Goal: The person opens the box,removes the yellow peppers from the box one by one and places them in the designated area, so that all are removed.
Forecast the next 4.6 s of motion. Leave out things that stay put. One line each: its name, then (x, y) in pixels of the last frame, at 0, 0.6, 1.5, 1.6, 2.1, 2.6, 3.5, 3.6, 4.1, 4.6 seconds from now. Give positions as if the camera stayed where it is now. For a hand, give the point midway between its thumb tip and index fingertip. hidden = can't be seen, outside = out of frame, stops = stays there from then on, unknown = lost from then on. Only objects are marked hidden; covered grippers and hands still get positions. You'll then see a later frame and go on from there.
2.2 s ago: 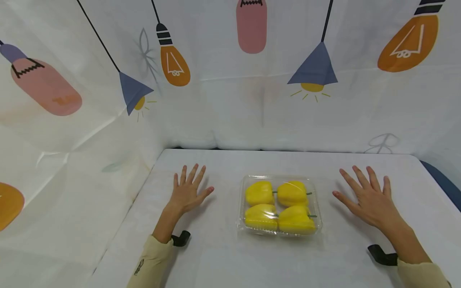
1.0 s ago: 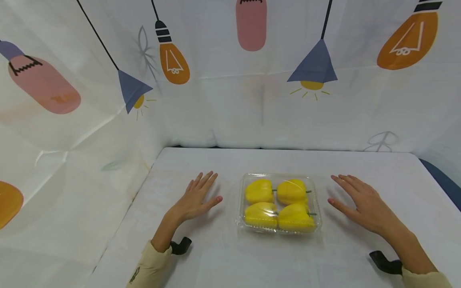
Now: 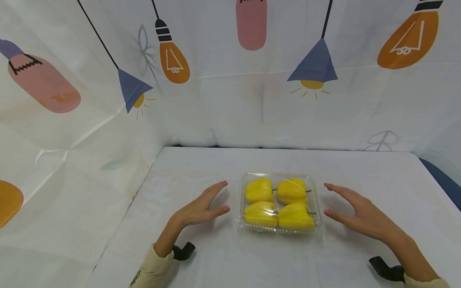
left hand: (228, 198) (232, 204) (235, 213) stops
right hand: (328, 201) (324, 205) (321, 212) stops

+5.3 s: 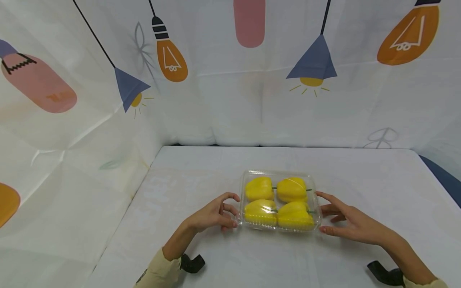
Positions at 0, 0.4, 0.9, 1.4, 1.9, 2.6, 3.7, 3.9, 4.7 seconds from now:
clear plastic box lid: (279, 199) (279, 199) (279, 200) (279, 200) (279, 200) (279, 200) (279, 200) (279, 200) (281, 185)

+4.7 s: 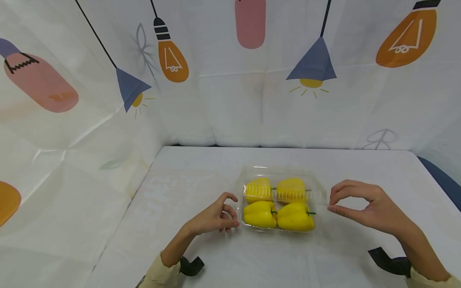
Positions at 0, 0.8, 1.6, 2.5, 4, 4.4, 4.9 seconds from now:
clear plastic box lid: (281, 185) (281, 160) (280, 150) (278, 148) (276, 162) stops
right hand: (337, 212) (336, 165) (326, 150) (314, 165) (311, 172) (312, 175) (314, 186)

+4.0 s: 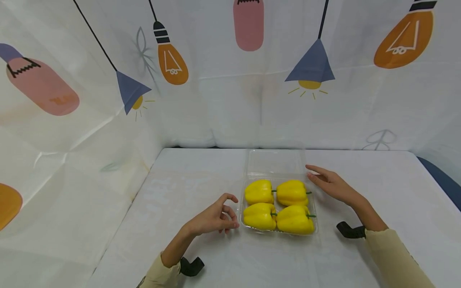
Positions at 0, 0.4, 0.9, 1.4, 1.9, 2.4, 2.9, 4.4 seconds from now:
left hand: (239, 216) (239, 216) (238, 216) (239, 216) (239, 216) (239, 216) (239, 214) (265, 218)
right hand: (310, 173) (311, 176) (313, 187) (317, 198) (317, 207) stops

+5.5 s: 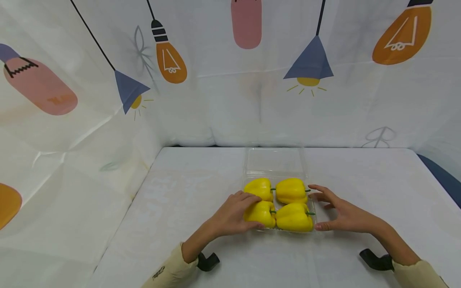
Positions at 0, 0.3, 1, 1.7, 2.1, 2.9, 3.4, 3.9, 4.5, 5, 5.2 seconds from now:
yellow bell pepper: (259, 214) (259, 213) (256, 209) (244, 197) (235, 192) (225, 187) (221, 189) stops
left hand: (264, 217) (263, 214) (256, 207) (240, 192) (230, 188) (220, 183) (217, 184) stops

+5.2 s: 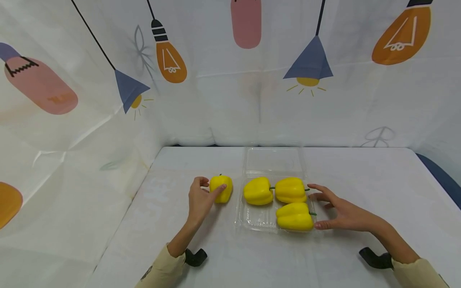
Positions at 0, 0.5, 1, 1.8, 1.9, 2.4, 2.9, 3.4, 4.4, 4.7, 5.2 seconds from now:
left hand: (216, 185) (223, 186) (238, 192) (263, 201) (267, 202) (280, 209) (291, 215) stops

